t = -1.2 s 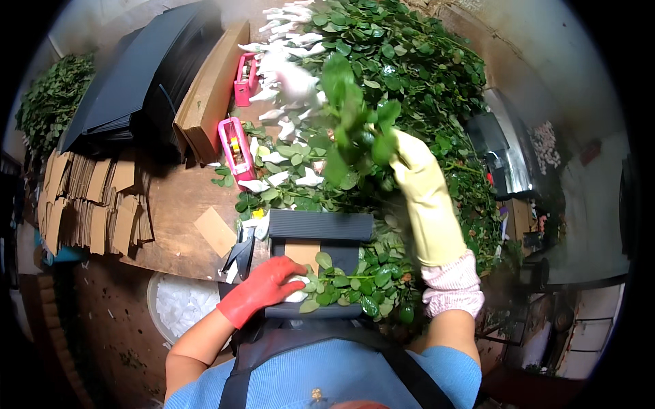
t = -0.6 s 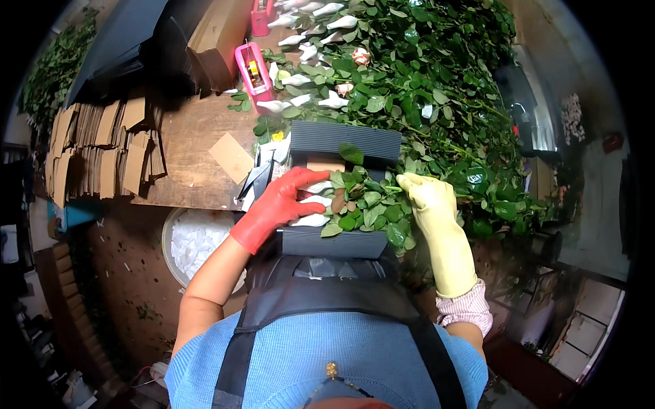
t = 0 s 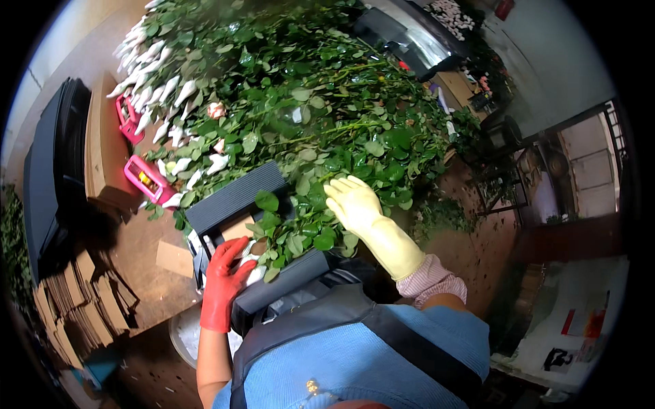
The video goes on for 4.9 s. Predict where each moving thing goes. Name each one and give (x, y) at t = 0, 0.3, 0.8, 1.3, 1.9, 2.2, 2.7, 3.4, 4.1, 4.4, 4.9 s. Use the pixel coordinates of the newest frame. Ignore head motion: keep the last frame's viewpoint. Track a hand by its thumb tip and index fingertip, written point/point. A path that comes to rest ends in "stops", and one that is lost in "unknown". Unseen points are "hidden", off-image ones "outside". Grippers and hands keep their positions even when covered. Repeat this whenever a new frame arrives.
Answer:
long-stemmed leafy rose: hidden hidden hidden (244, 100) (292, 196) (301, 195) (298, 204) (298, 204) hidden hidden hidden
long-stemmed leafy rose: hidden hidden hidden hidden hidden hidden hidden (320, 51) (294, 197) (283, 192) (290, 188)
white mesh bud sleeve: hidden hidden hidden hidden hidden hidden hidden (231, 46) (238, 229) stops
white mesh bud sleeve: hidden hidden hidden (162, 119) (230, 242) (236, 230) (237, 236) stops
left hand: (255, 265)/(246, 239) (256, 267)/(247, 241) (253, 255)/(248, 242) (253, 255)/(248, 245) (254, 251)/(234, 223) (254, 250)/(231, 219) (255, 256)/(241, 230) (253, 251)/(240, 227) (253, 244)/(240, 222) (252, 244)/(234, 221) (226, 231)/(228, 232)
right hand: (329, 200)/(328, 182) (330, 199)/(327, 183) (260, 122)/(254, 115) (272, 94)/(259, 89) (344, 169)/(320, 170) (364, 173)/(336, 169) (325, 116)/(316, 101) (379, 64)/(359, 47) (338, 177)/(316, 154) (254, 225)/(256, 205) (263, 217)/(266, 205)

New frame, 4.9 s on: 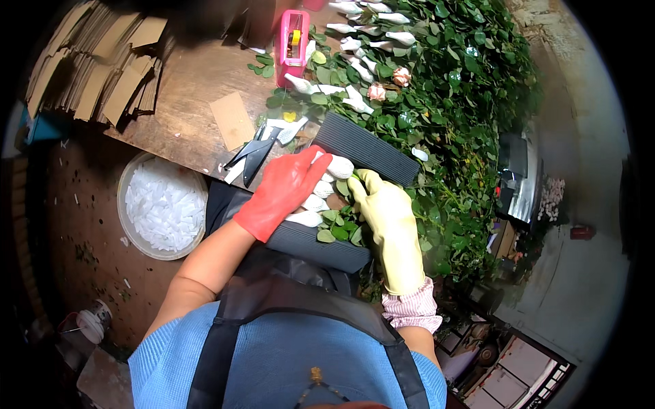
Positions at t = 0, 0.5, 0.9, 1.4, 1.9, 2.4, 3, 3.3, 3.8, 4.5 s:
white mesh bud sleeve: (336, 165) (294, 156) (306, 161) (246, 158) hidden hidden hidden hidden hidden hidden
white mesh bud sleeve: (323, 173) (323, 173) (321, 172) (250, 156) hidden hidden hidden hidden hidden hidden
white mesh bud sleeve: (322, 189) (322, 189) (322, 189) (322, 189) (309, 179) (299, 190) (289, 204) (276, 196) hidden hidden
white mesh bud sleeve: (314, 203) (314, 203) (314, 203) (314, 203) (314, 203) (314, 203) (305, 199) (279, 189) hidden hidden
left hand: (328, 161)/(320, 160) (309, 165)/(298, 165) (318, 176)/(315, 171) (260, 160)/(262, 155) (291, 165)/(285, 165) (308, 208)/(297, 188) (295, 217)/(290, 198) (289, 202)/(283, 194) (271, 207)/(263, 163) (312, 210)/(304, 165)
right hand: (351, 181)/(358, 174) (344, 183)/(358, 176) (346, 181)/(360, 178) (343, 193)/(358, 183) (337, 194)/(355, 183) (325, 212)/(338, 213) (335, 231)/(333, 224) (330, 225)/(326, 224) (331, 230)/(332, 226) (331, 217)/(334, 213)

